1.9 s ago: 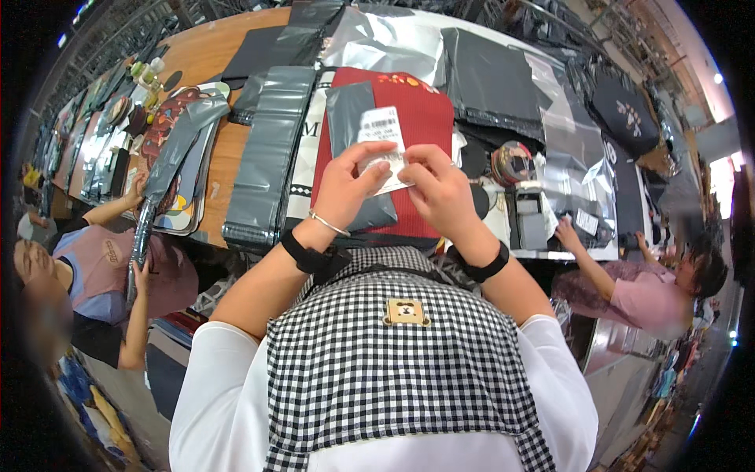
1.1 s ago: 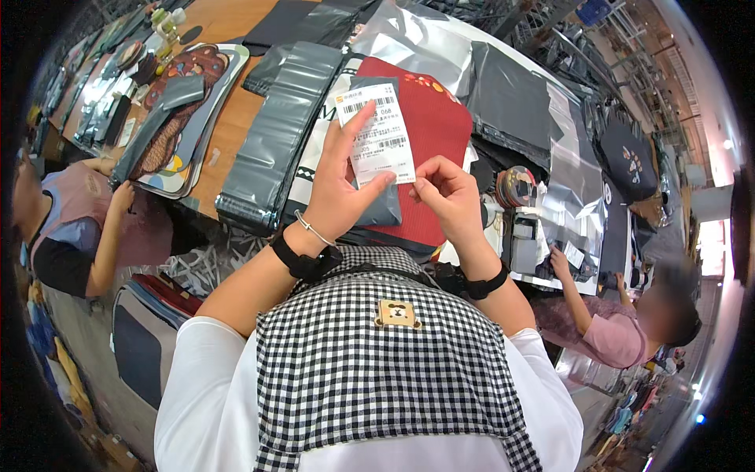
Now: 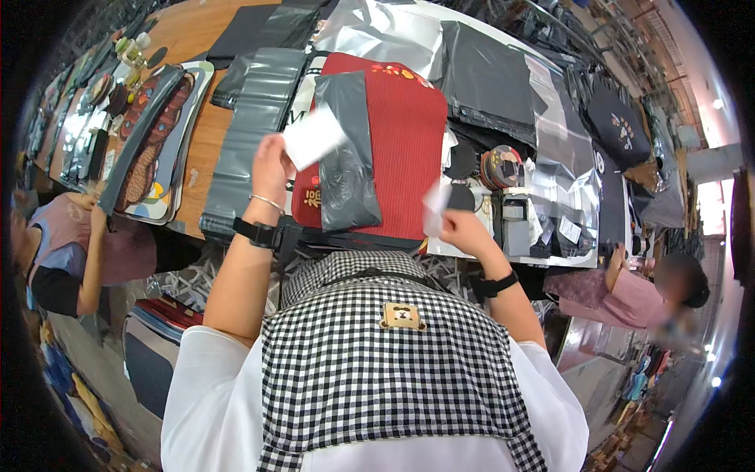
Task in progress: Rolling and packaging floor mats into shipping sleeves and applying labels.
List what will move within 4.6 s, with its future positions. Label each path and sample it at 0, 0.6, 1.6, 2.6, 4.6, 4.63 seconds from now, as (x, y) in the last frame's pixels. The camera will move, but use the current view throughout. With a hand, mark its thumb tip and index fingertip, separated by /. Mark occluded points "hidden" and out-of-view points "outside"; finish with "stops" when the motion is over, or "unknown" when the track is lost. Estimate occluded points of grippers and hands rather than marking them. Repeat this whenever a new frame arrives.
white shipping label: (313, 137) (346, 149) (283, 258) hidden hidden hidden
sealed grey mat parcel: (347, 153) (347, 153) (288, 255) hidden hidden hidden
left hand: (285, 136)/(296, 132) (362, 177)/(354, 143) (234, 273)/(222, 259) (333, 241)/(350, 205) (322, 196)/(320, 183) (321, 196)/(319, 185)
right hand: (444, 233)/(449, 230) (463, 257)/(466, 256) (349, 210)/(335, 203) (426, 201)/(434, 183) (443, 237)/(442, 237) (444, 235)/(443, 234)

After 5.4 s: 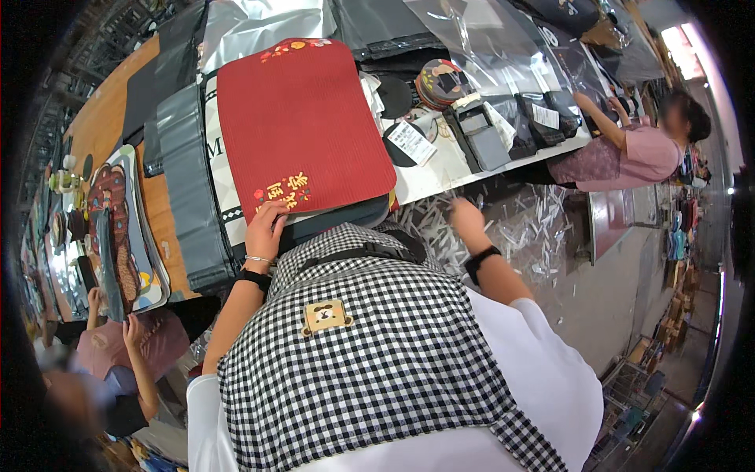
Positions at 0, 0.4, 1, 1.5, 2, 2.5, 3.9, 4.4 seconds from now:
red floor mat with black backing: (302, 127) (303, 131) (302, 132) (302, 132) (302, 132) (302, 132) (296, 118) (287, 93)
small black card: hidden hidden hidden hidden (468, 117) (410, 106) (295, 136) hidden
left hand: (284, 218)/(285, 210) (288, 227)/(289, 211) (287, 232)/(291, 210) (284, 235)/(288, 216) (281, 235)/(286, 216) (280, 232)/(286, 216) (285, 220)/(274, 189) (293, 160)/(288, 128)
right hand: (454, 215)/(450, 205) (443, 228)/(441, 219) (491, 133)/(492, 134) (487, 124)/(486, 122) (490, 125)/(488, 122) (421, 117)/(420, 107) (363, 200)/(360, 161) (328, 107)/(336, 72)

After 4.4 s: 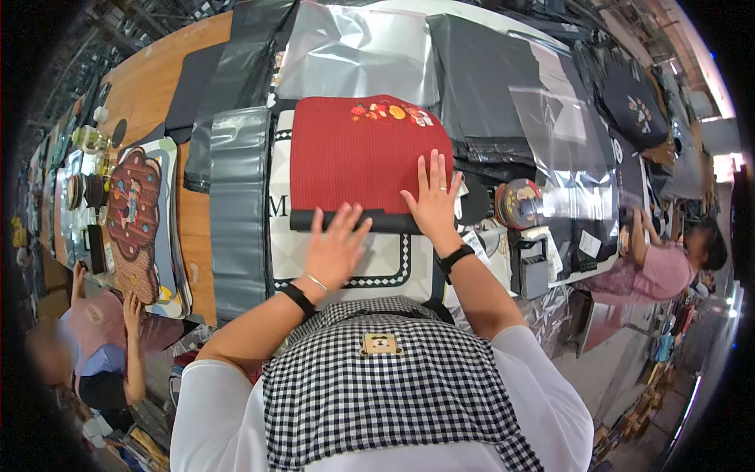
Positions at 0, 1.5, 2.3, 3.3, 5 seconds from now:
red floor mat with black backing: (368, 165) (362, 246) (376, 236) (367, 239) (367, 237)
clear plastic bag: (357, 53) (355, 53) (386, 45) (369, 175) (349, 165)
left hand: (358, 245)/(362, 211) (343, 295)/(357, 278) (354, 290)/(360, 276) (349, 271)/(326, 240) (342, 263)/(319, 240)
right hand: (406, 196)/(426, 162) (348, 82)/(352, 80) (410, 23)/(404, 23) (410, 217)/(404, 194) (409, 153)/(421, 145)

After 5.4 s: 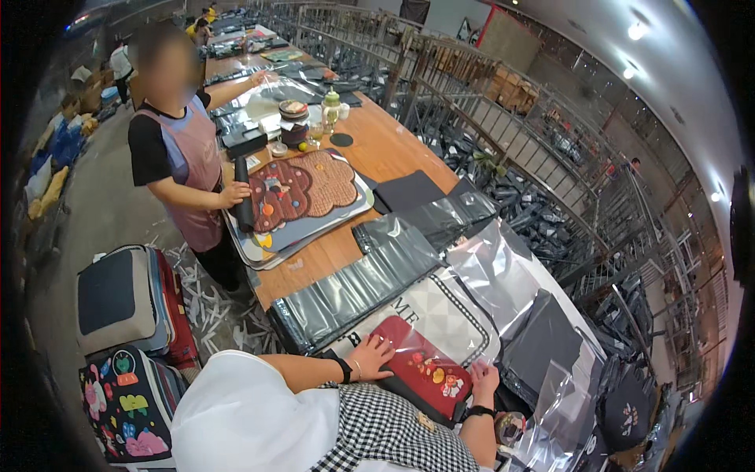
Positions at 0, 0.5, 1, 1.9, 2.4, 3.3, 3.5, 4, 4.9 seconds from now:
red floor mat with black backing: (419, 372) (413, 372) (406, 370) (433, 345) (400, 380) (408, 364) (401, 390) (404, 388) (388, 410)
clear plastic bag: (434, 330) (436, 333) (435, 338) (452, 319) (408, 373) (406, 360) (400, 386) (403, 384) (387, 406)
grey shipping sleeve: (354, 287) (354, 287) (354, 287) (354, 287) (354, 287) (354, 287) (354, 287) (352, 283) (374, 301)
left hand: (389, 373)/(390, 348) (390, 375)/(395, 353) (377, 372)/(379, 348) (429, 338)/(447, 319) (374, 375)/(401, 367) (364, 347)/(377, 342) (283, 320)/(295, 316) (298, 299)/(301, 298) (371, 360)/(382, 357)
right hand: (486, 361)/(484, 361) (467, 364)/(484, 362) (459, 413)/(475, 407) (426, 368)/(448, 345) (402, 404)/(416, 379) (421, 401)/(436, 382) (405, 429)/(426, 411) (404, 424)/(426, 409) (384, 429)/(398, 422)

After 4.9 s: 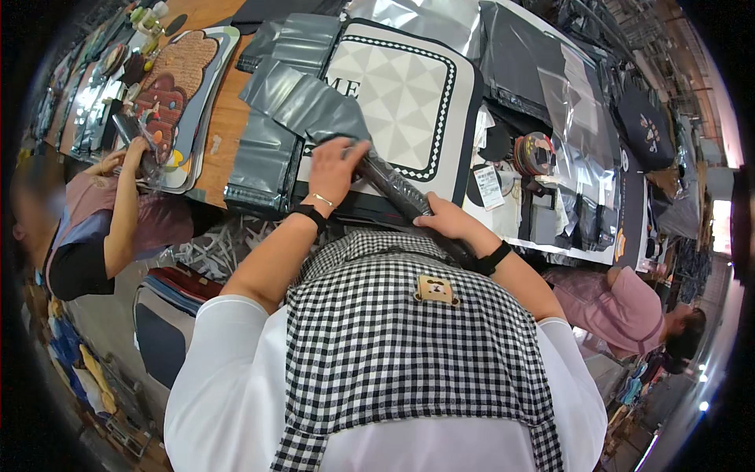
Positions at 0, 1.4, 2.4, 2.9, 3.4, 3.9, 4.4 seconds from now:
grey shipping sleeve: (313, 106) (377, 131) (371, 113) (372, 120) (373, 114) (372, 110) (372, 128)
left hand: (349, 162)/(356, 151) (351, 226)/(349, 224) (341, 210)/(344, 209) (335, 219)/(333, 217) (322, 191)/(345, 168) (342, 190)/(357, 171) (359, 161)/(365, 140)
right hand: (417, 224)/(426, 207) (393, 223)/(396, 221) (364, 195)/(369, 186) (461, 264)/(461, 261) (393, 184)/(368, 164) (387, 193)/(376, 175) (398, 181)/(396, 197)

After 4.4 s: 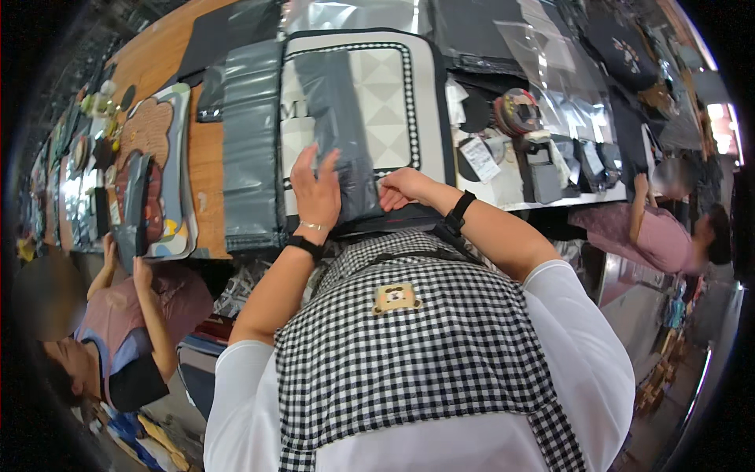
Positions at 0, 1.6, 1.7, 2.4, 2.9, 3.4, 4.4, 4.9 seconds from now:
white shipping label: (479, 159) (316, 142) (314, 143) (334, 160) (330, 147) (337, 162) hidden hidden
left hand: (333, 175)/(331, 154) (349, 180)/(332, 135) (348, 176)/(330, 137) (289, 155)/(292, 155) (368, 172)/(350, 138) (346, 213)/(358, 183) (352, 231)/(357, 183) (308, 208)/(289, 186)
right hand: (379, 180)/(383, 196) (369, 168)/(369, 168) (371, 168)/(370, 168) (440, 180)/(449, 175) (474, 193)/(472, 190) (397, 133)/(366, 116) (450, 103)/(447, 101) (443, 106)/(442, 105)

